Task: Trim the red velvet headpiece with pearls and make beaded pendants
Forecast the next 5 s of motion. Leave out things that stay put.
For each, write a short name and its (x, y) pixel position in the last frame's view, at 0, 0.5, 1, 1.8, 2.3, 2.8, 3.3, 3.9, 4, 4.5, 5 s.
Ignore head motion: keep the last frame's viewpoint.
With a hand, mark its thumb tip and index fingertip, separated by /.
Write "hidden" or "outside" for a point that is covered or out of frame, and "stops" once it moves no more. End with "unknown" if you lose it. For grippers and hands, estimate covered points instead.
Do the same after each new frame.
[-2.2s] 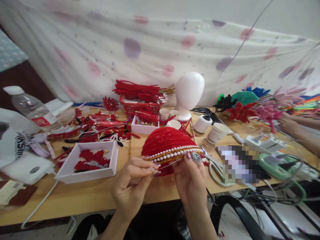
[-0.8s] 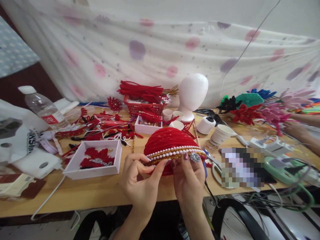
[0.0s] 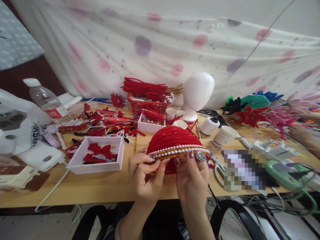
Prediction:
red velvet headpiece with pearl trim: (177, 147) (176, 147) (176, 148) (183, 150) (184, 150) (184, 150) (185, 149) (180, 148) (178, 148) (179, 150) (192, 156)
thin rhinestone chain: (174, 157) (173, 157) (176, 156) (182, 159) (180, 160) (178, 160) (178, 159) (177, 157) (177, 157) (180, 158) (181, 157)
left hand: (161, 158)/(159, 168) (157, 157)/(151, 162) (167, 157)/(167, 159) (165, 159)/(165, 166) (164, 161)/(165, 169) (166, 160)/(168, 169) (167, 158)/(168, 169) (162, 158)/(163, 163) (162, 157)/(160, 167) (172, 158)/(165, 167) (170, 155)/(168, 164)
right hand: (188, 150)/(191, 140) (188, 150)/(191, 147) (189, 150)/(191, 145) (196, 154)/(195, 150) (191, 161)/(194, 152) (191, 154)/(193, 142) (190, 152)/(193, 140) (190, 152)/(192, 144) (191, 152)/(193, 143) (191, 151)/(192, 147) (191, 149)/(191, 148)

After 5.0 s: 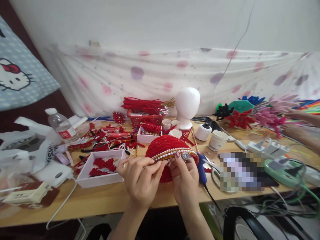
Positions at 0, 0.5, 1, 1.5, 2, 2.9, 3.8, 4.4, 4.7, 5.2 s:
red velvet headpiece with pearl trim: (171, 155) (174, 155) (175, 155) (173, 154) (168, 157) (149, 146) stops
thin rhinestone chain: (170, 159) (172, 158) (172, 158) (174, 158) (145, 162) (148, 153) (152, 166) (152, 168) (152, 168) (158, 164)
left hand: (161, 159)/(160, 166) (155, 161)/(159, 163) (153, 161)/(153, 170) (164, 159)/(166, 161) (136, 163)/(138, 166) (135, 160)/(137, 163) (141, 168)/(143, 176) (145, 170)/(147, 174) (139, 173)/(147, 173) (118, 179)/(119, 182)
right hand: (176, 152)/(179, 152) (182, 151)/(184, 150) (185, 153)/(188, 151) (182, 152)/(183, 150) (176, 143)/(180, 146) (160, 144)/(160, 145) (159, 160)/(157, 163) (156, 163)/(156, 168) (157, 164)/(158, 170) (169, 158)/(169, 162)

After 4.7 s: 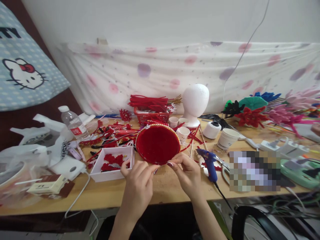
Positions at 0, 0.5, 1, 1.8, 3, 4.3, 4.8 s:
thin rhinestone chain: (164, 165) (170, 160) (166, 162) (145, 168) hidden (164, 153) (162, 154)
left hand: (150, 169)/(159, 169) (130, 174)/(131, 178) (160, 163)/(165, 163) (140, 171)/(145, 171) unknown
right hand: (169, 161)/(170, 167) (181, 155)/(181, 159) (169, 161)/(167, 163) (144, 162)/(146, 164) (156, 133)/(153, 138) (180, 137)/(177, 135) (181, 139)/(176, 135)

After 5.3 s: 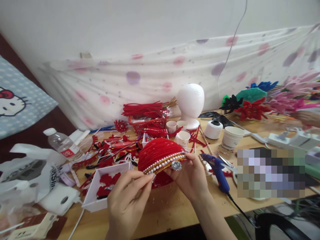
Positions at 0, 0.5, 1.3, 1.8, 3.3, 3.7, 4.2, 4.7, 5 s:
red velvet headpiece with pearl trim: (161, 160) (162, 160) (164, 160) (162, 159) (171, 153) (172, 155) (173, 156) (172, 157) (171, 159)
thin rhinestone chain: (161, 171) (163, 173) (164, 174) (163, 174) (172, 169) (177, 167) (175, 169) (180, 168) (182, 170)
left hand: (146, 177)/(152, 178) (146, 179)/(156, 180) (147, 176)/(154, 178) (151, 175)/(152, 181) (164, 170)/(168, 174) (167, 170)/(169, 174) (167, 170)/(167, 173) (170, 170)/(172, 175) (171, 175)/(173, 179)
right hand: (182, 152)/(174, 145) (182, 153)/(174, 145) (185, 153)/(177, 144) (184, 156)/(177, 144) (177, 160)/(176, 147) (179, 159)/(178, 145) (177, 160)/(179, 145) (183, 159)/(179, 147) (185, 160)/(178, 150)

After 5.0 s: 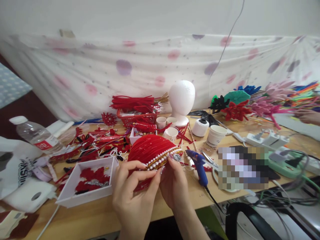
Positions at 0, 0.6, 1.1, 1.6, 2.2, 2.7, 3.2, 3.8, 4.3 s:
red velvet headpiece with pearl trim: (154, 154) (153, 154) (152, 153) (153, 151) (155, 150) (158, 149) (158, 149) stops
thin rhinestone chain: (163, 165) (161, 167) (159, 165) (156, 159) (156, 159) (156, 162) (153, 166) (154, 163) (170, 161)
left hand: (153, 170)/(154, 174) (150, 170)/(151, 175) (149, 168)/(149, 174) (148, 162)/(148, 166) (146, 162)/(145, 169) (145, 164)/(145, 168) (143, 168)/(142, 175) (143, 166)/(145, 173) (148, 173)/(147, 174)
right hand: (167, 155)/(162, 145) (165, 156)/(161, 148) (163, 156)/(160, 145) (161, 151)/(161, 140) (164, 149)/(163, 139) (171, 147)/(167, 141) (173, 146)/(169, 140) (176, 147)/(174, 141) (177, 149)/(175, 141)

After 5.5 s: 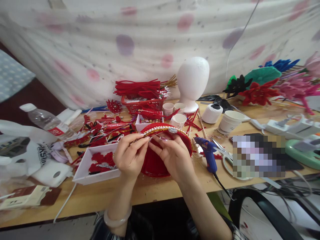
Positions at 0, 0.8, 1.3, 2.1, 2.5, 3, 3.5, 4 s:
red velvet headpiece with pearl trim: (162, 150) (160, 149) (164, 169) (165, 166) (165, 165) (164, 164) (164, 162) (165, 161)
thin rhinestone chain: (153, 137) (156, 127) (159, 131) (158, 129) (160, 127) (161, 127) (161, 126) (163, 125)
left hand: (146, 139)/(149, 138) (144, 130)/(147, 131) (147, 133)/(149, 135) (148, 131)/(151, 133) (150, 129)/(150, 134) (152, 129)/(157, 127) (144, 131)/(159, 129) (148, 130)/(153, 131)
right hand: (163, 139)/(167, 131) (166, 125)/(161, 121) (168, 133)/(168, 134) (167, 129)/(174, 136) (168, 128)/(174, 136) (169, 128)/(174, 136) (171, 127)/(175, 135) (173, 127)/(176, 135)

